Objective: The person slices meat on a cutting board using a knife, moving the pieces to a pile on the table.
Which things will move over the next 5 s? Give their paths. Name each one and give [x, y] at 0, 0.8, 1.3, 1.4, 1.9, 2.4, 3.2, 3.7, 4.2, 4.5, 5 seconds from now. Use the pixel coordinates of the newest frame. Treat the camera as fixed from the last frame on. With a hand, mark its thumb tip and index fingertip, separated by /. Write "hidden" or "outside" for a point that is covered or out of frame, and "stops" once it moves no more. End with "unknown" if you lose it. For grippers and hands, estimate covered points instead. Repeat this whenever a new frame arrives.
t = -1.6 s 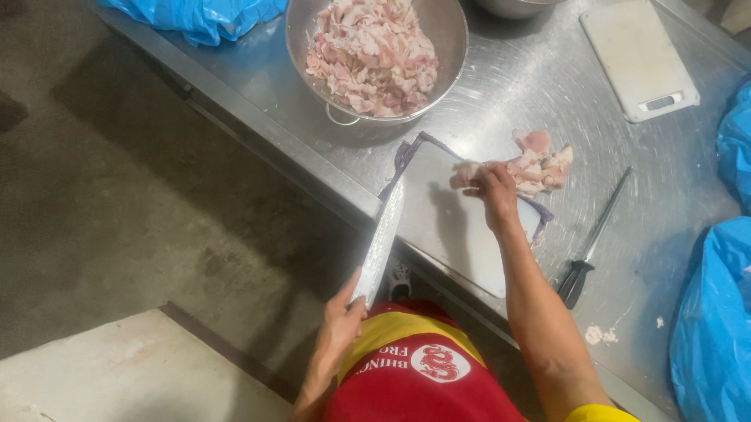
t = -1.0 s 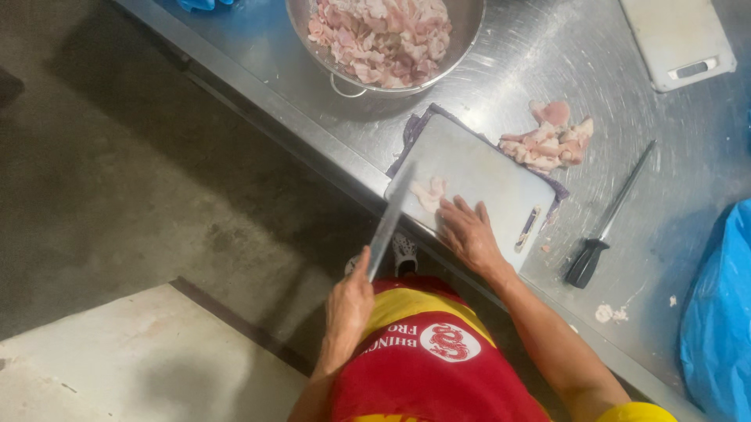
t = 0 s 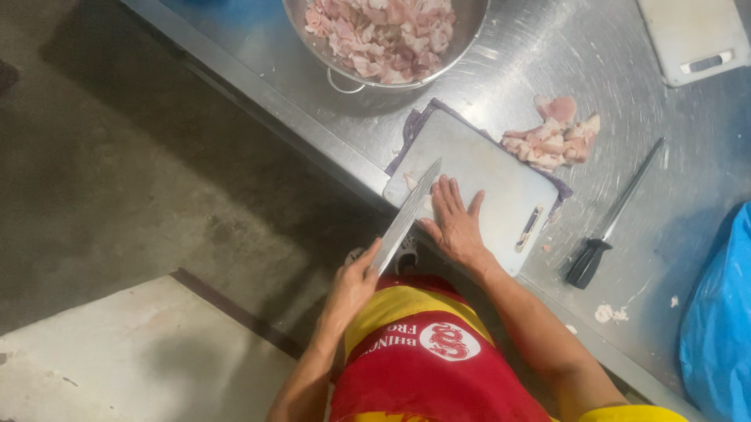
large kitchen knife: [405, 220] [411, 233] [409, 247] [408, 250] [375, 274] [381, 219] [426, 198] [445, 177] [421, 205] [415, 219] [401, 246]
pale fatty meat strip: [427, 197] [423, 197] [438, 191] [436, 192] [436, 184] [472, 161] [442, 188] [438, 199] [440, 180] stops
left hand: [374, 264]/[377, 232] [386, 269]/[390, 240] [360, 304]/[385, 272] [360, 305]/[387, 274] [330, 340]/[347, 312] [363, 293]/[354, 261] [393, 234]/[399, 207] [411, 212]/[417, 187] [390, 240]/[394, 214] [385, 254]/[391, 227] [370, 283]/[375, 256]
right hand: [423, 219]/[438, 182] [420, 220]/[441, 182] [471, 176]/[478, 165] [448, 177]/[453, 170] [440, 187]/[443, 184] [476, 170]/[463, 171] [432, 225]/[444, 192] stops

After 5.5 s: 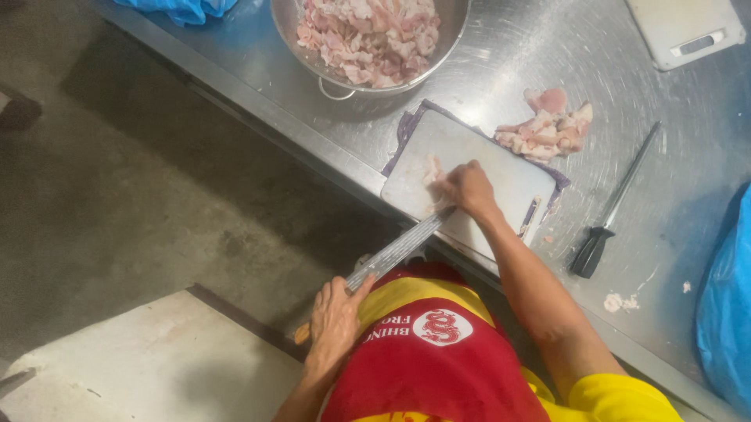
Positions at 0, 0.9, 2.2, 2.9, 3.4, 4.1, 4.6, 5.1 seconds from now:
large kitchen knife: [395, 252] [376, 227] [389, 207] [404, 163] [398, 192] [391, 224] [400, 223] [369, 207]
rounded pink meat piece: [547, 101] [567, 76] [414, 176] hidden hidden [418, 158] [428, 167] [430, 156]
left hand: [344, 304]/[368, 278] [352, 309]/[350, 286] [371, 259]/[365, 231] [389, 211]/[387, 184] [383, 228]/[382, 200] [364, 258]/[370, 231] [366, 275]/[372, 243] [355, 271]/[344, 241]
right hand: [442, 186]/[450, 186] [566, 60]/[567, 68] [414, 187]/[417, 154] [414, 176]/[427, 145] [406, 165]/[428, 133] [417, 159]/[442, 134] [442, 170]/[459, 151] [433, 150]/[434, 134]

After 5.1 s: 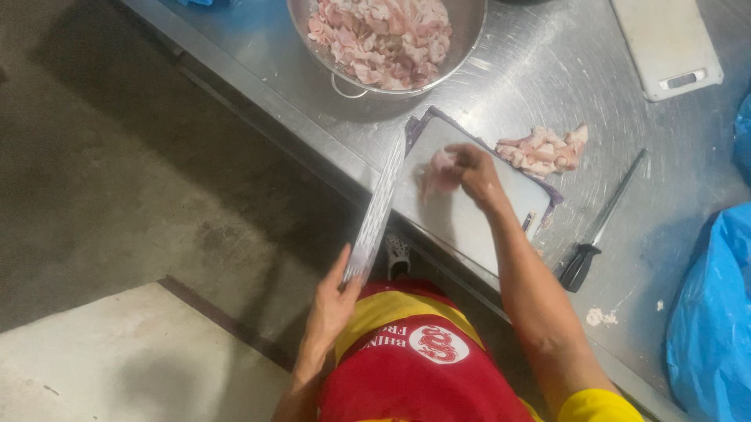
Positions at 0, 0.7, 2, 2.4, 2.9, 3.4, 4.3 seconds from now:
large kitchen knife: [375, 217] [415, 208] [421, 205] [420, 207] [433, 199] [401, 249] [378, 260]
rounded pink meat piece: [442, 171] [419, 182] [421, 182] [419, 181] [420, 184] [426, 186] [438, 191]
left hand: [357, 281]/[346, 249] [386, 260]/[384, 231] [392, 248]/[393, 220] [397, 244]/[398, 215] [411, 236]/[411, 209] [373, 281]/[379, 254] [346, 309]/[346, 280]
right hand: [446, 165]/[447, 149] [439, 220]/[442, 189] [424, 219]/[446, 183] [423, 222]/[442, 186] [422, 221]/[444, 187] [428, 214]/[451, 185] [456, 190]/[461, 197]

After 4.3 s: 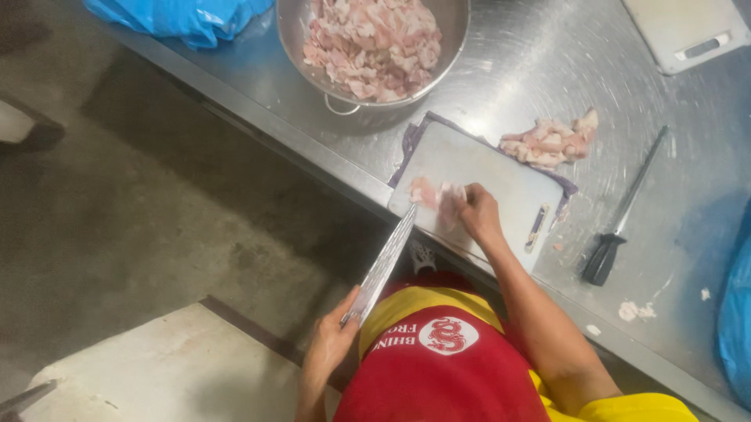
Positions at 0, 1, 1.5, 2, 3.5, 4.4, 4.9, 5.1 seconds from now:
large kitchen knife: [381, 268] [370, 258] [386, 238] [371, 241] [368, 226] [365, 229] [338, 258] [318, 287]
pink meat piece with fat: hidden hidden [460, 195] [424, 185] [441, 207] stops
small pink meat scrap: hidden hidden [449, 169] hidden [392, 169] stops
broad pale meat skin flap: hidden [523, 139] [542, 147] [542, 147] [542, 131] [505, 168] [608, 86] hidden
left hand: [354, 319]/[352, 291] [360, 312]/[351, 283] [373, 292]/[366, 263] [357, 297]/[349, 269] [365, 285]/[351, 258] [364, 290]/[349, 265] [351, 313]/[329, 292] [338, 338]/[315, 320]
right hand: [453, 192]/[459, 198] [524, 143]/[527, 138] [473, 185]/[474, 177] [421, 180]/[423, 175] [541, 153]/[538, 148] [503, 167]/[498, 160] [623, 102]/[619, 99] [629, 81]/[632, 83]

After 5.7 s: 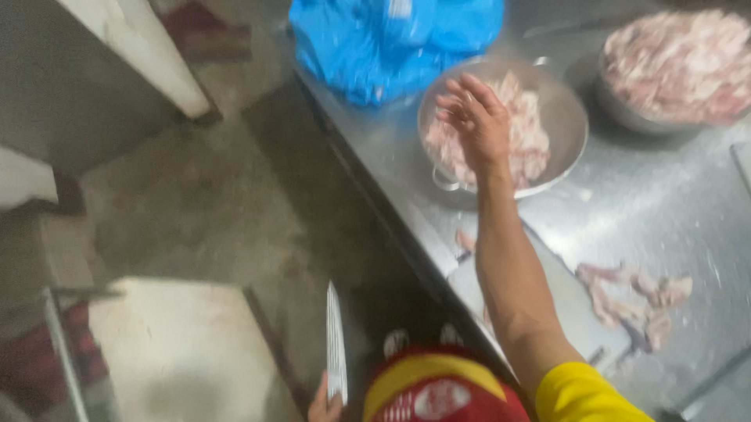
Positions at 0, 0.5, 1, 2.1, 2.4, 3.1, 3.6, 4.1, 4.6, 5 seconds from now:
large kitchen knife: [336, 345] [370, 252] [445, 263] [446, 280] [464, 270] [464, 280] [457, 293] [420, 315] [412, 271] [428, 255]
pink meat piece with fat: [494, 277] [494, 277] [490, 260] [475, 258] [472, 257] [478, 254] [486, 262] [479, 266] [489, 251] [500, 232]
left hand: [341, 374]/[332, 352] [365, 311]/[352, 285] [409, 304]/[413, 277] [405, 308]/[417, 282] [426, 300]/[437, 274] [426, 301]/[439, 284] [389, 322]/[425, 299] [371, 336]/[390, 312] [371, 310]/[380, 281] [388, 297]/[394, 270]
right hand: [467, 93]/[469, 72] [537, 217]/[536, 215] [508, 262]/[515, 252] [476, 286]/[497, 259] [471, 287]/[497, 261] [467, 285]/[497, 261] [497, 272]/[535, 269] [517, 286]/[522, 284] [521, 254]/[523, 251] [508, 278]/[494, 269]

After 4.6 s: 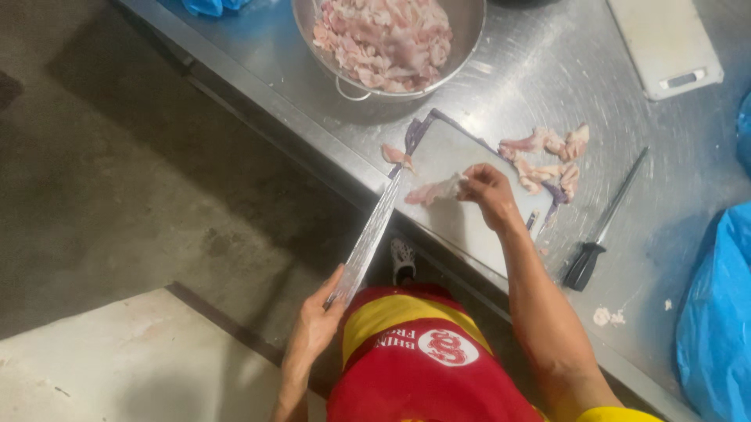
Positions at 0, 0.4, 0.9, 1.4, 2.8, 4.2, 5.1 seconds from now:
large kitchen knife: [368, 239] [379, 218] [425, 236] [442, 216] [373, 237] [441, 228] [383, 264]
pink meat piece with fat: [437, 191] [440, 167] [444, 176] [444, 168] [463, 185] [446, 182] [456, 194]
left hand: [342, 295]/[340, 262] [355, 277]/[350, 246] [393, 275]/[399, 246] [412, 258]/[417, 232] [350, 303]/[344, 274] [414, 265]/[421, 240] [352, 318]/[350, 288]
right hand: [464, 180]/[465, 176] [459, 208]/[443, 203] [463, 243]/[471, 210] [453, 236]/[464, 205] [456, 169]/[464, 167] [449, 235]/[471, 206] [473, 223]/[486, 225]

